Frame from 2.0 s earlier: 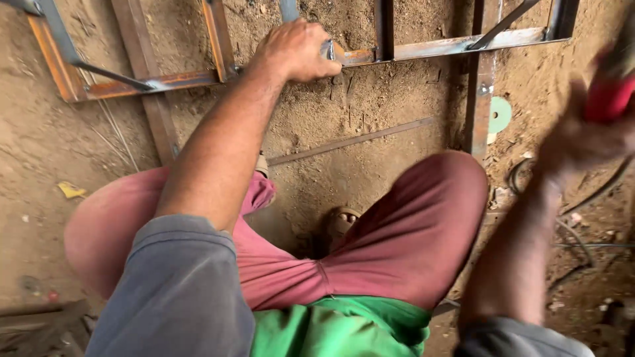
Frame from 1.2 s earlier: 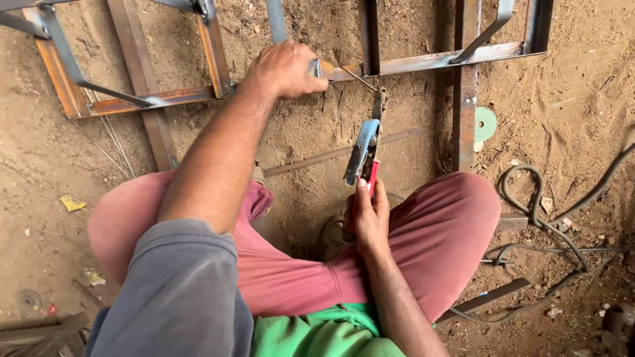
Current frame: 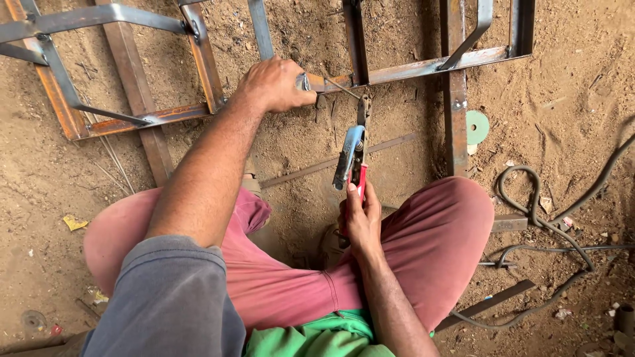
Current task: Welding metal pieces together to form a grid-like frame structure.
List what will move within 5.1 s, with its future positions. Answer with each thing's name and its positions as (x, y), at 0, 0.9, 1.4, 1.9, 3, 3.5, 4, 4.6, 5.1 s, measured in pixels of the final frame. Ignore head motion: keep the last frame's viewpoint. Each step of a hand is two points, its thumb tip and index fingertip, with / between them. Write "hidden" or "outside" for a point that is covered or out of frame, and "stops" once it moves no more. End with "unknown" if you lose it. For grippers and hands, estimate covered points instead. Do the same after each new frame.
left hand: (307, 96)/(292, 88) (306, 98)/(288, 95) (304, 95)/(289, 96) (308, 97)/(296, 86) (312, 94)/(296, 84) (313, 92)/(299, 84) (317, 90)/(305, 76) (317, 91)/(306, 74) (314, 88)/(299, 79)
right hand: (351, 186)/(349, 179) (348, 188)/(351, 175) (349, 183)/(345, 179) (349, 183)/(344, 185) (349, 182)/(356, 168) (346, 180)/(351, 172) (346, 180)/(351, 168) (356, 177)/(351, 181) (354, 176)/(348, 174)

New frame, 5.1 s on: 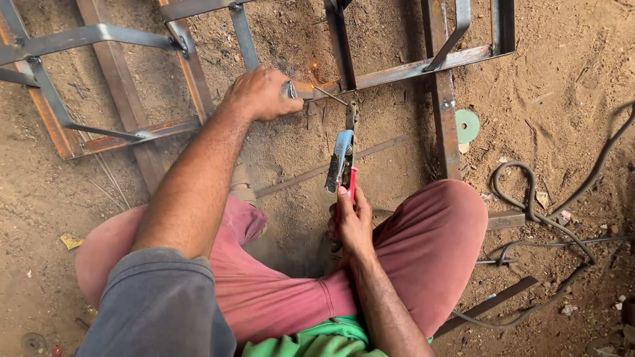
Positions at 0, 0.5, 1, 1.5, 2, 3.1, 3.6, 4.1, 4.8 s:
welding electrode holder with red handle and blue lever: (347, 170) (350, 170) (347, 167) (344, 167) (352, 165) (340, 193) (337, 184) (239, 194) (250, 191)
left hand: (298, 106)/(283, 98) (303, 106)/(292, 90) (296, 107)/(280, 98) (297, 105)/(284, 98) (299, 105)/(294, 81) (301, 101)/(283, 79) (286, 64)/(276, 66) unknown
right hand: (342, 189)/(337, 187) (343, 189)/(339, 188) (341, 190)/(348, 174) (336, 189)/(338, 183) (343, 188)/(346, 179) (318, 212)/(326, 198) (318, 213)/(340, 189) (249, 219)/(258, 192) (255, 217)/(268, 191)

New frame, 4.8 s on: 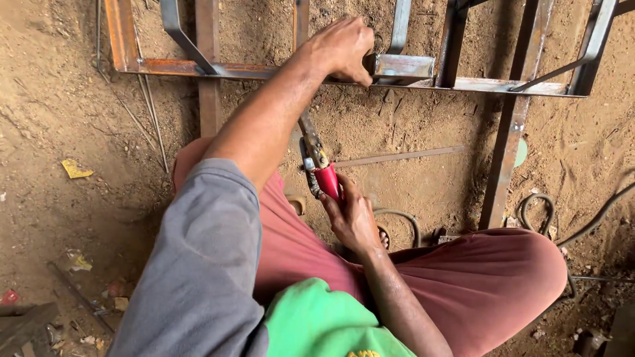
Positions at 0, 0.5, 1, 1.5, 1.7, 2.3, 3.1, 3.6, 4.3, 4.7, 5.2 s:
welding electrode holder with red handle and blue lever: (322, 169) (327, 169) (328, 167) (330, 167) (331, 164) (342, 156) (327, 167) stops
left hand: (363, 80)/(350, 57) (362, 86)/(348, 65) (361, 90)/(350, 65) (363, 91)/(349, 68) (362, 91)/(349, 66) (361, 89)/(350, 64) (381, 90)/(343, 71) stops
right hand: (324, 196)/(338, 174) (328, 193)/(342, 174) (331, 190)/(344, 173) (332, 189)/(343, 172) (337, 189)/(343, 171) (346, 182)/(344, 167) (332, 193)/(339, 172) stops

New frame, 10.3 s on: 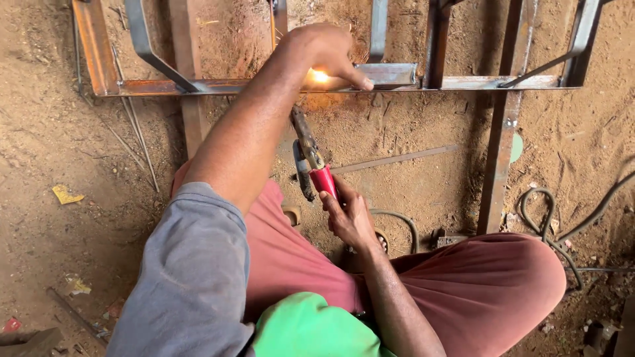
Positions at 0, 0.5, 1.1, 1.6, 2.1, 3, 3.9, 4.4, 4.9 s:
welding electrode holder with red handle and blue lever: (319, 169) (419, 169) (510, 168) outside (395, 150) (371, 120) (378, 117) stops
right hand: (323, 192)/(330, 172) (382, 195)/(404, 172) (514, 189)/(481, 169) (631, 162)/outside (417, 162)/(411, 130) (376, 134)/(382, 111) (380, 128)/(389, 116) (380, 126)/(385, 111) (376, 125)/(384, 109)

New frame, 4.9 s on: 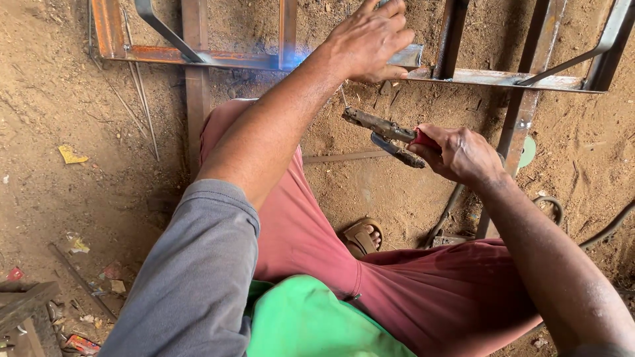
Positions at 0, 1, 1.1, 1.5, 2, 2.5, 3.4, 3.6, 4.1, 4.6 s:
welding electrode holder with red handle and blue lever: (409, 137) (412, 134) (413, 134) (413, 132) (415, 132) (414, 132) (414, 130) (414, 130) (451, 145) (473, 137)
left hand: (403, 77)/(400, 36) (405, 75)/(399, 35) (405, 75)/(399, 36) (405, 74)/(401, 35) (404, 74)/(401, 36) (403, 75)/(400, 36) (403, 74)/(400, 35) (402, 75)/(400, 34) (419, 69)/(377, 51) (431, 72)/(388, 55)
right hand: (411, 148)/(419, 131) (414, 146)/(422, 135) (414, 145)/(422, 134) (415, 145)/(421, 131) (416, 145)/(425, 137) (415, 146)/(422, 132) (415, 143)/(424, 133) (416, 141)/(426, 132) (458, 160)/(455, 141) (477, 147)/(483, 127)

